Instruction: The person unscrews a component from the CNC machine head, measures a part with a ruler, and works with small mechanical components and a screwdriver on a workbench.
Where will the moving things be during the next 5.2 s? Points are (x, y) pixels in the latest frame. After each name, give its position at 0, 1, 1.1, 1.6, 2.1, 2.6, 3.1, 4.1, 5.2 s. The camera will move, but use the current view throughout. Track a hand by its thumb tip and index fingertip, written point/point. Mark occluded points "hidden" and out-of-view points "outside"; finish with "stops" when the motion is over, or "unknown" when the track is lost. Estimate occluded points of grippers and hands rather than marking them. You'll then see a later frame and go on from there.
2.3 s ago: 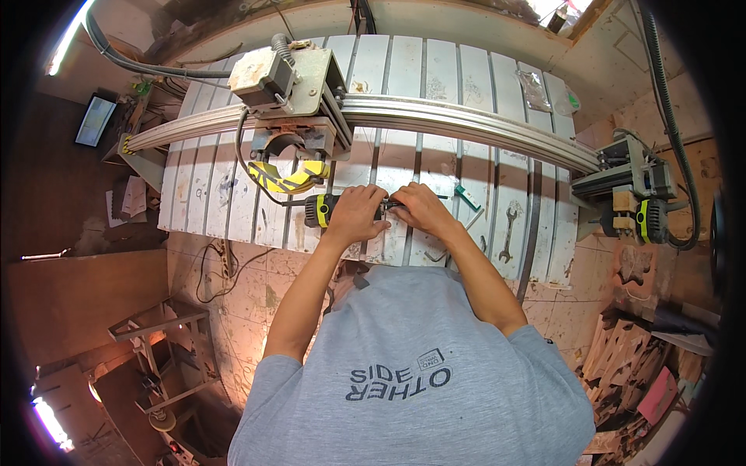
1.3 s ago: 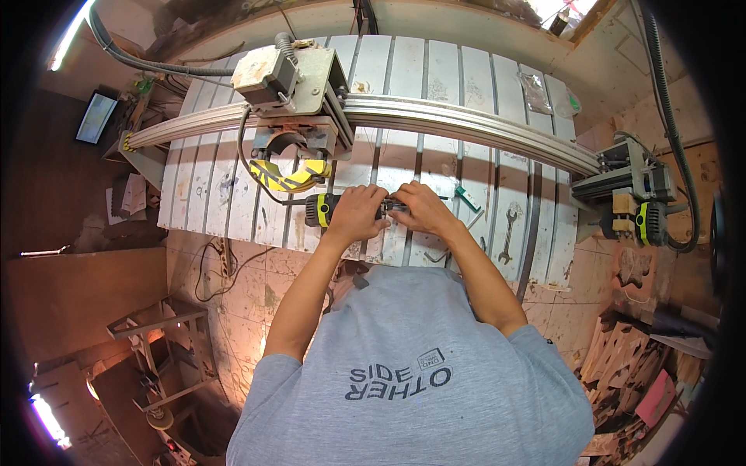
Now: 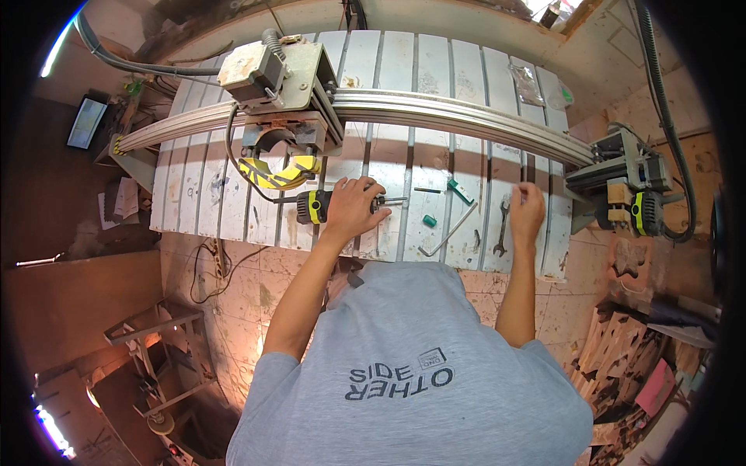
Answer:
long steel ruler: (530, 170) (522, 237) (527, 234) (528, 216) (513, 243) (484, 245) (480, 242) (479, 237) (479, 235)
left hand: (387, 211)/(380, 192) (390, 202)/(387, 197) (389, 203)/(386, 198) (382, 204)/(381, 198) (387, 215)/(386, 209) stops
right hand: (511, 190)/(517, 186) (528, 212)/(533, 210) (532, 214)/(537, 210) (531, 206)/(534, 202) (504, 228)/(501, 226) (447, 233)/(454, 234) (443, 231)/(450, 231) stops

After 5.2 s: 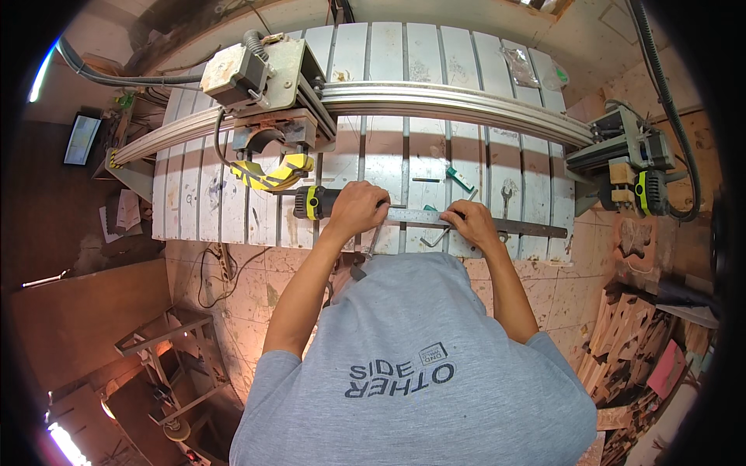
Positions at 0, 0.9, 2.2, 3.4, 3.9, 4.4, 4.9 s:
long steel ruler: (481, 223) (481, 223) (481, 223) (546, 206) (535, 198) stops
left hand: (385, 207)/(384, 205) (386, 207)/(384, 205) (385, 206)/(383, 204) (387, 206)/(384, 204) (372, 212)/(377, 188) stops
right hand: (443, 216)/(448, 216) (443, 215)/(448, 216) (443, 216)/(448, 216) (521, 158)/(527, 154) (476, 174)/(484, 165) (387, 213)/(387, 197) (387, 211)/(387, 198)

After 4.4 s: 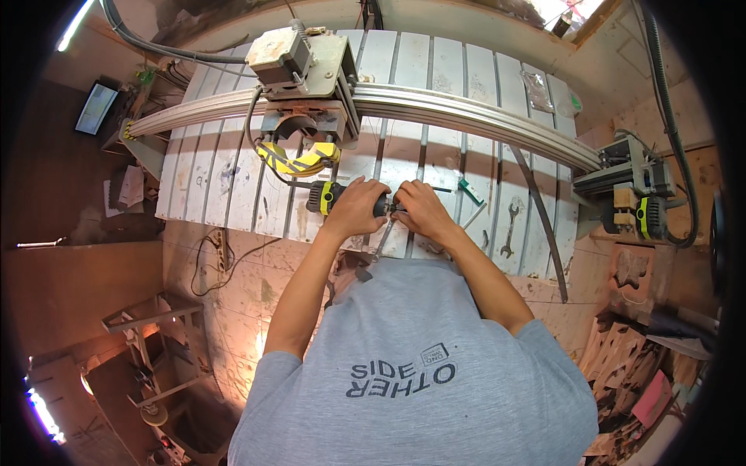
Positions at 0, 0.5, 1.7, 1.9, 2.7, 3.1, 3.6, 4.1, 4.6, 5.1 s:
small silver wrench: (385, 236) (385, 236) (391, 208) (398, 186) (392, 220) (393, 218) (391, 209) (392, 171) stops
left hand: (384, 219)/(387, 191) (383, 219)/(387, 192) (385, 219)/(388, 190) (384, 221)/(387, 190) (386, 218)/(388, 188) (386, 217)/(387, 187) (386, 217)/(388, 189) (386, 217)/(395, 177) (382, 220)/(392, 191) (378, 222)/(390, 190)
right hand: (397, 217)/(399, 202) (398, 215)/(399, 203) (393, 210)/(393, 204) (405, 179)/(402, 176) (406, 247)/(405, 243) (405, 246)/(404, 241) (399, 228)/(394, 224) (395, 167)/(392, 158) (432, 161)/(428, 154) (509, 227)/(517, 229)

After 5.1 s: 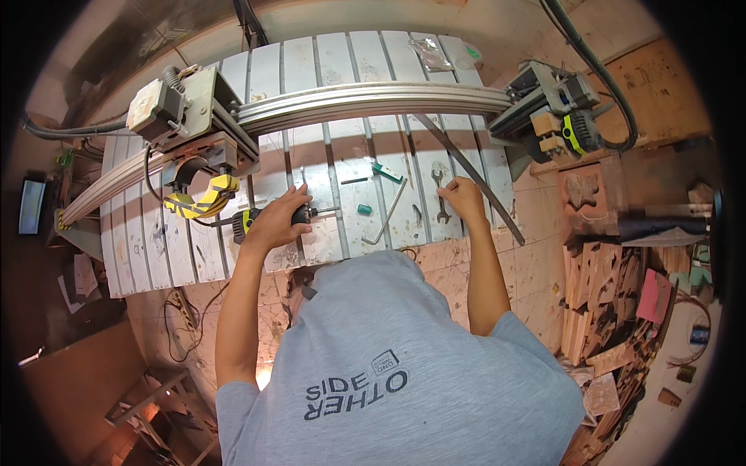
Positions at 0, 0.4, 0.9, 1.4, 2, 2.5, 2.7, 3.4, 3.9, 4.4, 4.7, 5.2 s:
black and lime-green trim router: (265, 221) (264, 221) (270, 217) (276, 217) (280, 215) (277, 217) (276, 218) (275, 218) (278, 216) stops
large open-end wrench: (441, 196) (438, 194) (444, 202) (282, 237) (262, 227) (244, 217) (245, 217) (233, 228) (242, 304) (268, 250) (273, 243) (267, 234)
left hand: (307, 232)/(309, 198) (309, 232)/(310, 197) (315, 228)/(314, 196) stops
right hand: (439, 193)/(449, 192) (441, 198)/(449, 193) (452, 190)/(457, 186) (346, 207)/(350, 206) (334, 197)/(336, 192) (316, 185)/(323, 189) (316, 184)/(318, 183) (322, 183)/(327, 161) (298, 285)/(301, 292) (341, 214)/(344, 216) (341, 208)/(343, 207) (333, 195)/(341, 199)

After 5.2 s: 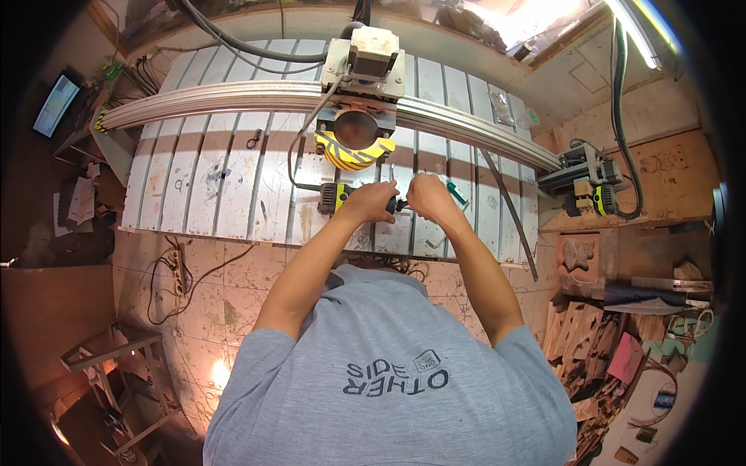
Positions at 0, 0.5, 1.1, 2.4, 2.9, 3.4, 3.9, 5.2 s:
long steel ruler: (514, 211) (514, 211) (514, 211) (514, 211) (514, 211) (514, 211) (514, 211) (499, 231)
large open-end wrench: (416, 203) (406, 182) (392, 179) (412, 187) (406, 187) (395, 184) (478, 182) hidden
right hand: (413, 197)/(417, 202) (398, 149)/(401, 154) (384, 152)/(391, 155) (411, 178)/(418, 176) (404, 168)/(411, 172) (394, 160)/(397, 166) (475, 176)/(474, 181) (508, 244)/(509, 246)

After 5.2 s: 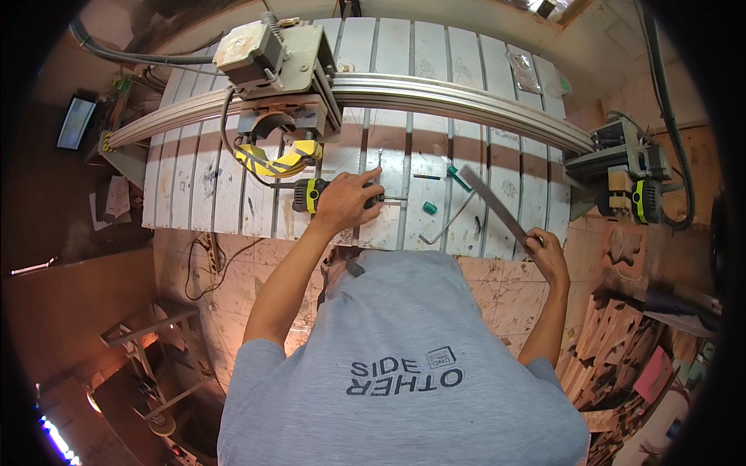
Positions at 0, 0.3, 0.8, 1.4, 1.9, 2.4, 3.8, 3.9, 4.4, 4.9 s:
long steel ruler: (514, 226) (492, 234) (481, 219) (479, 216) (478, 213) (478, 212) (518, 213) (523, 210) (519, 201) (520, 194)
right hand: (527, 241)/(529, 243) (500, 233)/(502, 233) (488, 216)/(490, 214) (487, 214)/(488, 213) (485, 210)/(485, 209) (484, 210)/(485, 209) (522, 212)/(525, 213) (526, 207)/(528, 209) (520, 198)/(524, 202) (512, 191)/(516, 193)

